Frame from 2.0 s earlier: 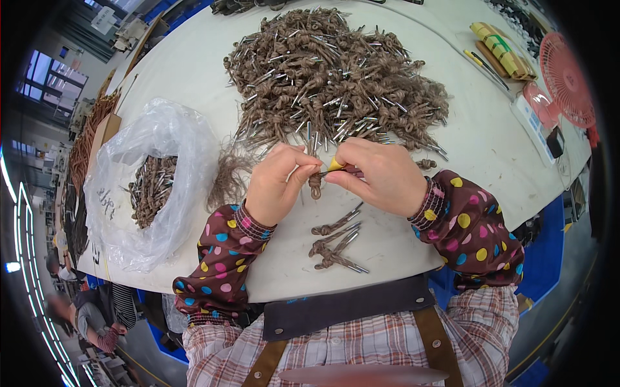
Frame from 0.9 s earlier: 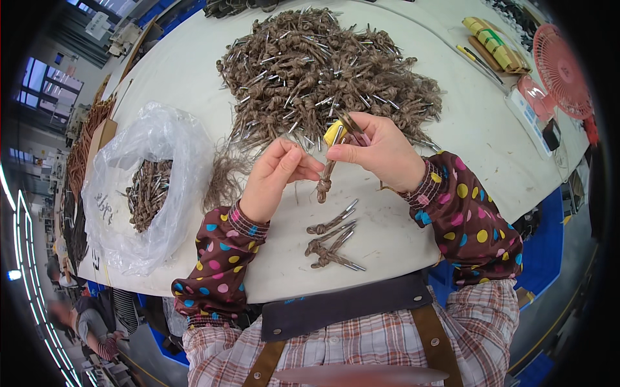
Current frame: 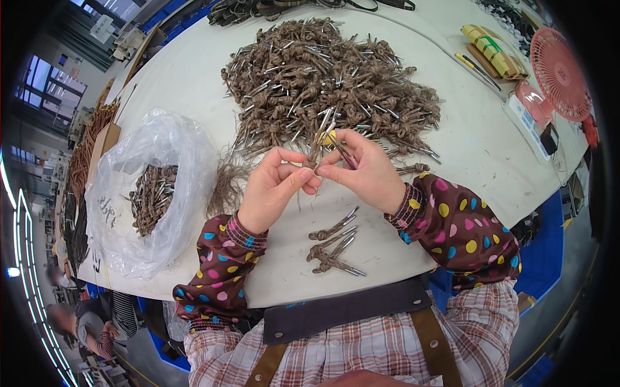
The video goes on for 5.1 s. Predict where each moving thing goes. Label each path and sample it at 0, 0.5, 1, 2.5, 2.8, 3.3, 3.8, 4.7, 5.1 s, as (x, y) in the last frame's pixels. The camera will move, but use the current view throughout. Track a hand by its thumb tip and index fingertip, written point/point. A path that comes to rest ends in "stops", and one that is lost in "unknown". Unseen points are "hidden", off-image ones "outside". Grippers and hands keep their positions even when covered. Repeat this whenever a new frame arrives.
metal thread snips: (343, 152) (354, 140) (362, 134) (361, 155) (340, 179) (343, 180) (342, 163) (347, 188) (352, 165)
knotted brown cord with metal tips: (315, 155) (323, 174) (311, 152) (316, 182) (305, 178) (314, 187) (308, 191) (321, 241) (321, 241)
left hand: (305, 170)/(307, 160) (304, 191)/(308, 183) (306, 178)/(308, 166) (307, 176)/(312, 178) (300, 165)/(301, 166) (313, 177)/(311, 174) (306, 169)/(310, 174) (324, 136)/(309, 115) (308, 146)/(299, 137)
right hand: (322, 168)/(323, 142) (354, 137)/(349, 117) (349, 140)/(352, 112) (337, 160)/(342, 119) (326, 185)/(338, 171) (326, 190)/(339, 178) (330, 181)/(333, 155) (340, 203)/(343, 188) (339, 180)/(344, 164)

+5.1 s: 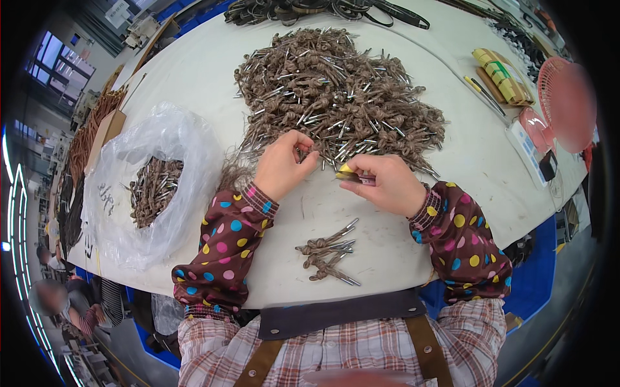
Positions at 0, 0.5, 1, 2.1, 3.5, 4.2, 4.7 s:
metal thread snips: (356, 177) (348, 178) (350, 171) (334, 172) (355, 169) (344, 178) (339, 178)
knotted brown cord with metal tips: (302, 153) (328, 172) (328, 169) (324, 176) (334, 172) (323, 177) (321, 181)
left hand: (314, 155)/(305, 145) (320, 171)/(310, 159) (308, 172)/(311, 152) (309, 173)/(308, 168) (308, 174)/(324, 155) (302, 166)/(301, 164) (311, 175)/(309, 171)
right hand: (342, 191)/(348, 176) (330, 188)/(336, 159) (337, 181)/(339, 164) (334, 180)/(347, 166) (338, 183)/(340, 179) (331, 189)/(330, 173) (331, 185)/(344, 173)

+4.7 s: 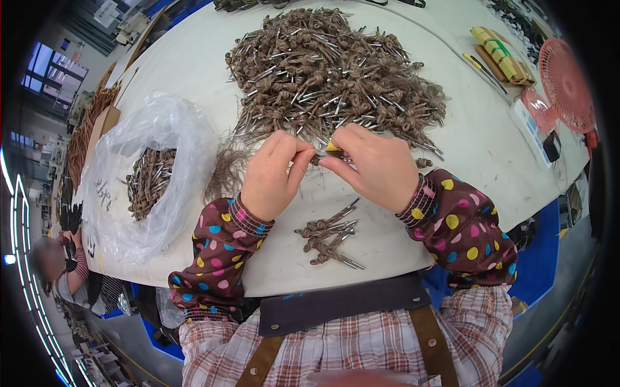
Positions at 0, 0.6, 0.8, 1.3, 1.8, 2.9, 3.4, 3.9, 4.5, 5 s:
metal thread snips: (337, 156) (347, 148) (353, 140) (356, 146) (359, 147) (350, 171) (359, 139) (371, 119) (362, 143) (365, 141)
knotted brown cord with metal tips: (319, 160) (311, 150) (314, 149) (326, 157) (330, 174) (324, 173) (322, 172) (329, 148) (330, 170) (327, 163)
left hand: (308, 154)/(306, 149) (288, 137)/(285, 139) (290, 135)/(296, 140) (317, 167)/(317, 155) (320, 177)/(319, 175) (321, 176)/(324, 169) (320, 175)/(322, 170) (264, 122)/(267, 126) (317, 173)/(327, 152) (310, 155)/(316, 157)
right hand: (329, 164)/(342, 151) (335, 152)/(347, 131) (337, 152)/(344, 141) (338, 155)/(348, 144) (339, 161)/(344, 148) (340, 179)/(352, 168) (337, 154)/(343, 137) (351, 133)/(346, 131) (344, 160)/(339, 153) (345, 154)/(343, 147)

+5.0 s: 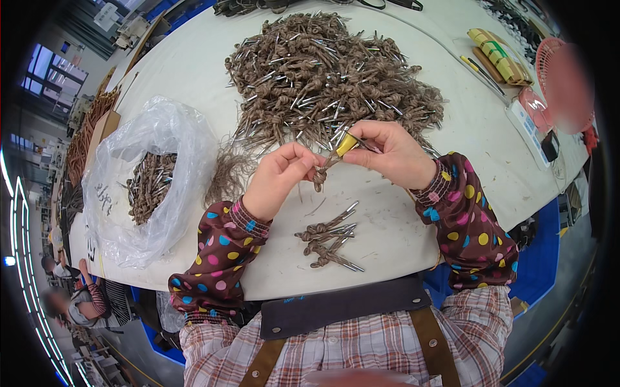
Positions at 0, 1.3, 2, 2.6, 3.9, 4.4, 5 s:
metal thread snips: (364, 144) (363, 149) (346, 145) (352, 164) (341, 170) (340, 169) (363, 139)
knotted brown cord with metal tips: (326, 166) (328, 172) (320, 167) (318, 176) (317, 166) (317, 165) (333, 165)
left hand: (310, 159)/(316, 160) (311, 164)/(317, 170) (312, 165)/(317, 165) (306, 158)/(313, 160) (309, 162)/(310, 160) (310, 162)/(312, 160) (287, 168)/(287, 161)
right hand: (345, 158)/(342, 151) (343, 164)/(341, 156) (330, 153)/(333, 133) (331, 170)/(327, 142) (330, 174)/(348, 166) (327, 176)/(344, 164) (337, 149)/(344, 139)

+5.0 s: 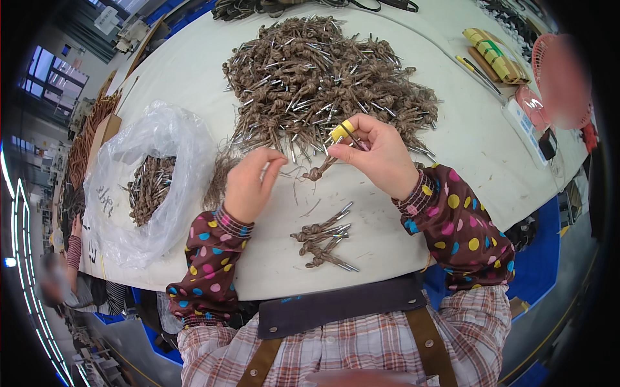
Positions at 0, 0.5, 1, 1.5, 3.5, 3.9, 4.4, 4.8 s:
metal thread snips: (355, 141) (351, 145) (361, 145) (329, 197) (323, 162) (321, 164) (335, 155) (342, 150)
knotted brown cord with metal tips: (324, 167) (323, 170) (330, 156) (304, 221) (311, 233) stops
knotted brown cord with metal tips: hidden hidden hidden hidden (313, 168) (313, 165) (310, 159) (316, 146)
left hand: (282, 171)/(281, 164) (308, 188)/(314, 165) (319, 187)/(315, 148) (251, 199)/(258, 186) (300, 167)/(297, 163) (303, 167)/(300, 163) (295, 157)/(294, 156) (297, 154)/(285, 130)
right hand: (329, 151)/(335, 142) (326, 153)/(334, 141) (347, 152)/(350, 136) (319, 205)/(321, 196) (323, 171)/(339, 154) (327, 170)/(340, 163) (323, 167)/(335, 147) (331, 157)/(335, 142)

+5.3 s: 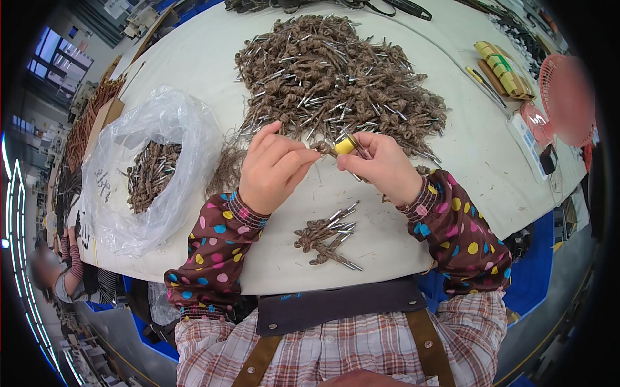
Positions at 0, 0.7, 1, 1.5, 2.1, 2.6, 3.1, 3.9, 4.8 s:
metal thread snips: (357, 146) (363, 147) (352, 145) (353, 148) (344, 169) (338, 183) (359, 148) (358, 152) (359, 140)
knotted brown cord with metal tips: (331, 152) (330, 141) (328, 155) (317, 176) (325, 185) (318, 180) (338, 147) (330, 156) (315, 174)
left hand: (306, 158)/(313, 151) (308, 152)/(308, 142) (300, 147)/(301, 144) (302, 153)/(303, 152) (314, 166)/(314, 165) (300, 160)/(299, 160) (298, 155)/(301, 140) (312, 161)/(327, 143) (312, 171)/(316, 168)
right hand: (339, 161)/(338, 157) (341, 148)/(343, 143) (337, 157)/(336, 158) (334, 156)/(343, 149) (331, 177)/(346, 165) (320, 198)/(318, 183) (341, 160)/(346, 153) (344, 158)/(352, 162) (347, 143)/(351, 116)

